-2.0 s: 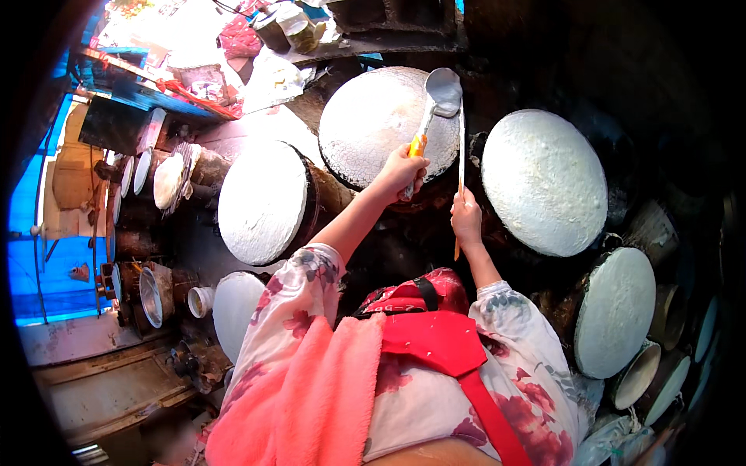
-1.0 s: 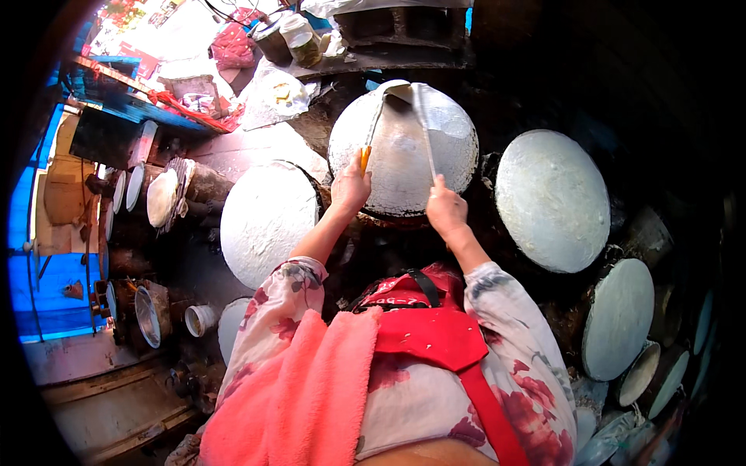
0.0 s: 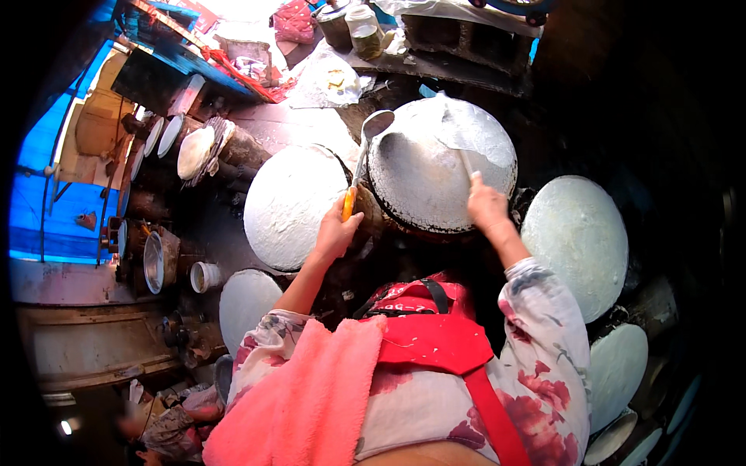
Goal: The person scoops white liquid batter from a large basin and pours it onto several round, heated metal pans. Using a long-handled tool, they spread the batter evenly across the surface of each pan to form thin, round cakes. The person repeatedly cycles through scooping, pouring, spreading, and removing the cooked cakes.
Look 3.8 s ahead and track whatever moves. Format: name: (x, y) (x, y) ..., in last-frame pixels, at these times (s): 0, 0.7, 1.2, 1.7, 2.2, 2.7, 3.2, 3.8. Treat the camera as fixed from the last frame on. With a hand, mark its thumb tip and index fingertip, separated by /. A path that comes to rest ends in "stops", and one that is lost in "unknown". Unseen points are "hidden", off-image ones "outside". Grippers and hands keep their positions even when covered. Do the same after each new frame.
metal ladle with orange handle: (359, 167) (331, 201) (330, 208) (340, 215) (353, 234) (373, 248) (305, 257) (313, 256)
long flat batter spreader: (464, 157) (461, 133) (435, 143) (433, 174) (456, 198) (475, 239) (435, 256) (443, 254)
left hand: (360, 215)/(351, 191) (341, 246)/(334, 230) (341, 250)/(335, 235) (351, 256)/(344, 240) (366, 286)/(353, 264) (354, 304)/(345, 273) (315, 310)/(307, 284) (317, 305)/(317, 285)
right hand: (474, 191)/(476, 174) (483, 169)/(478, 154) (472, 168)/(465, 159) (478, 193)/(469, 183) (506, 227)/(501, 212) (483, 293)/(484, 279) (426, 285)/(420, 283) (442, 287)/(442, 287)

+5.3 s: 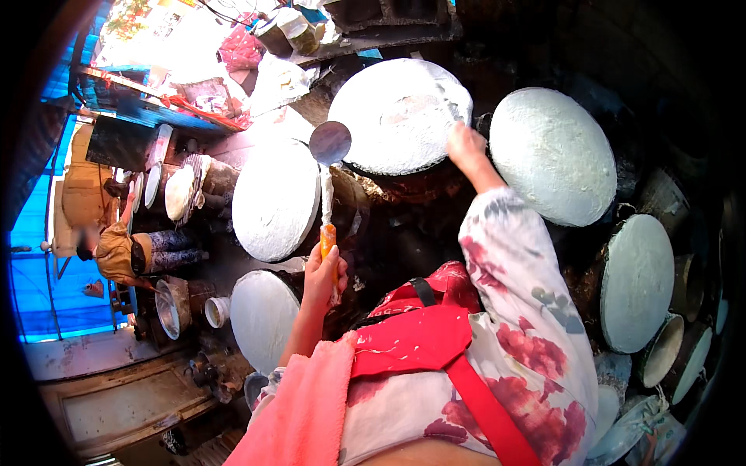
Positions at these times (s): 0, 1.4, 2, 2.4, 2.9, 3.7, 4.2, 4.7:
metal ladle with orange handle: (326, 200) (330, 190) (337, 171) (344, 168) (311, 177) (241, 290) (236, 348) (238, 351)
long flat batter spreader: (449, 107) (419, 142) (443, 167) (416, 162) (382, 173) (399, 183) (408, 189) (433, 200)
left hand: (336, 247)/(338, 238) (335, 229)/(340, 224) (347, 207)/(347, 203) (350, 196)/(353, 196) (302, 207)/(320, 196) (248, 322)/(256, 304) (245, 368)/(251, 354) (250, 371)/(254, 360)
right hand: (457, 136)/(462, 136) (453, 160)/(459, 161) (449, 211)/(456, 214) (425, 194)/(431, 198) (397, 189)/(405, 191) (433, 165)/(444, 168) (431, 210)/(444, 208) (444, 242)/(458, 240)

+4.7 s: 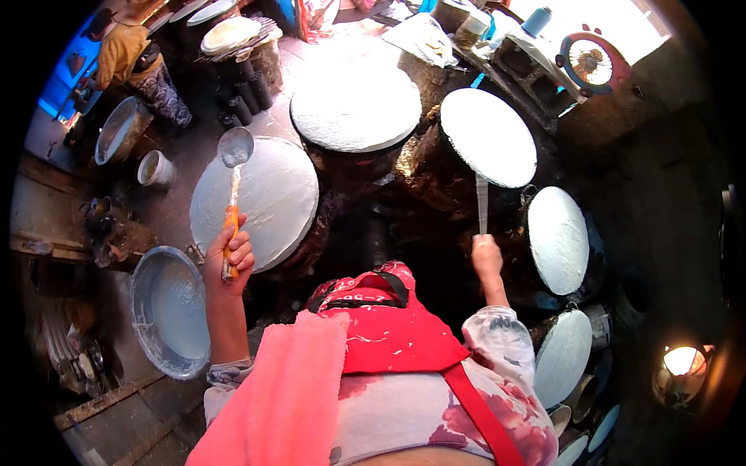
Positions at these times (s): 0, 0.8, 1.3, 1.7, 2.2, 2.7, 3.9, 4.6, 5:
metal ladle with orange handle: (234, 192) (242, 157) (233, 174) (211, 181) (274, 176) (364, 213) (384, 244) (273, 273) (179, 342)
long flat batter spreader: (483, 204) (405, 52) (366, 53) (372, 12) (464, 193) outside (488, 426) (388, 305) (354, 314)
thin round cake: (356, 107) (356, 107) (354, 107) (346, 68) (464, 307) outside (444, 450) hidden hidden
left hand: (228, 226)/(243, 216) (238, 193)/(253, 183) (235, 212)/(246, 200) (214, 221)/(225, 208) (247, 203)/(265, 200) (332, 218)/(351, 227) (337, 250)/(358, 257) (255, 329)/(273, 310) (192, 356)/(197, 357)
right hand: (471, 237)/(476, 243) (421, 90)/(423, 92) (393, 71)/(399, 73) (397, 48)/(405, 55) (521, 306)/(528, 311) outside (440, 447)/(441, 448) (405, 352)/(413, 359) (396, 340)/(407, 341)

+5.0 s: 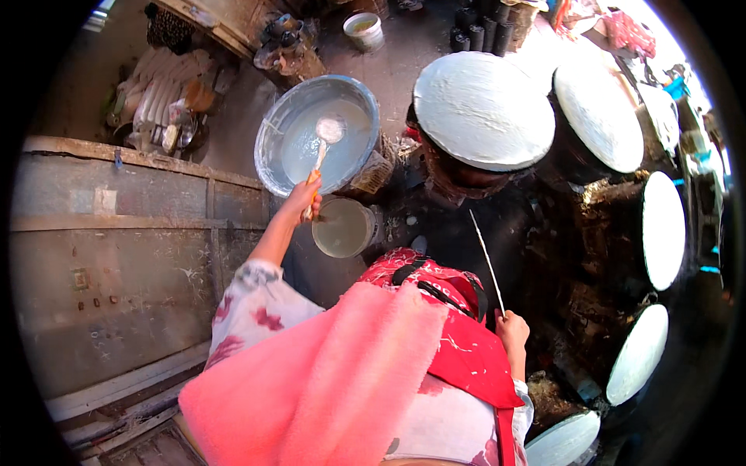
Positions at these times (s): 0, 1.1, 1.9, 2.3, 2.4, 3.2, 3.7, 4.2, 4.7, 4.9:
metal ladle with orange handle: (319, 161) (263, 125) (347, 77) (602, 69) (631, 96) (608, 106) (600, 94) (578, 83) (571, 81) (557, 80)
long flat batter spreader: (488, 266) (427, 145) (510, 157) (622, 180) (631, 184) (634, 159) (619, 131) (628, 137) (611, 113) (628, 124)
left hand: (321, 181)/(322, 186) (250, 171)/(267, 163) (334, 98)/(355, 105) (581, 75)/(593, 95) (615, 102)/(621, 118) (596, 129)/(595, 112) (586, 116)/(582, 97) (570, 110)/(564, 93) (563, 108)/(555, 93) (552, 110)/(542, 96)
right hand: (500, 314)/(505, 323) (454, 197)/(468, 207) (509, 215)/(504, 222) (612, 202)/(608, 199) (621, 202)/(617, 197) (621, 179)/(624, 178) (611, 160)/(615, 156) (621, 162)/(623, 157) (614, 153)/(615, 147) (626, 151)/(626, 146)

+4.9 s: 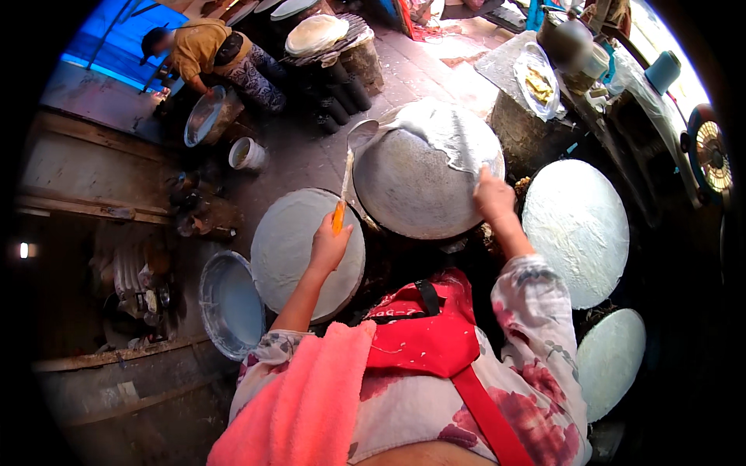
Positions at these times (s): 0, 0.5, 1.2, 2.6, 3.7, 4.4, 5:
metal ladle with orange handle: (346, 182) (332, 200) (320, 222) (369, 258) (302, 269) (336, 263) (338, 260)
long flat batter spreader: (467, 146) (425, 143) (418, 147) (455, 217) (414, 255) (473, 223) (491, 146)
left hand: (350, 226)/(339, 213) (341, 242)/(335, 238) (333, 262)/(332, 267) (357, 312)/(347, 289) (303, 310)/(312, 303) (330, 299)/(341, 296) (333, 301)/(344, 298)
right hand: (476, 185)/(478, 174) (464, 184)/(460, 173) (462, 175)/(459, 169) (499, 273)/(498, 258) (439, 293)/(442, 294) (488, 274)/(491, 278) (502, 185)/(501, 188)

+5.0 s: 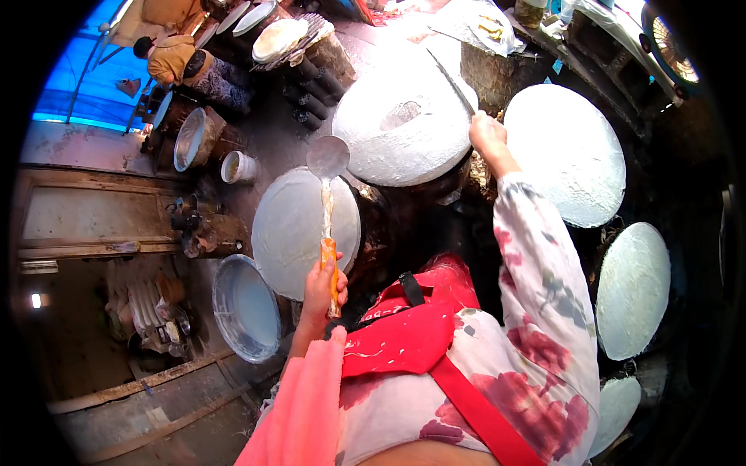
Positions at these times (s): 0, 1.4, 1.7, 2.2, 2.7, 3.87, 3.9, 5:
metal ladle with orange handle: (326, 218) (327, 215) (324, 214) (341, 177) (339, 176) (273, 214) (269, 217) (232, 363)
long flat batter spreader: (456, 89) (423, 114) (425, 119) (423, 170) (401, 157) (453, 106) (454, 104) (299, 301)
left hand: (328, 259)/(341, 257) (327, 255)/(339, 254) (326, 250)/(337, 251) (345, 213)/(346, 218) (344, 203)/(351, 207) (271, 246)/(287, 237) (267, 249)/(283, 239) (237, 373)/(241, 367)
right hand: (476, 122)/(477, 127) (460, 145)/(461, 146) (465, 146)/(464, 146) (433, 210)/(440, 213) (430, 181)/(436, 184) (461, 151)/(465, 154) (463, 152)/(467, 154) (340, 288)/(335, 283)

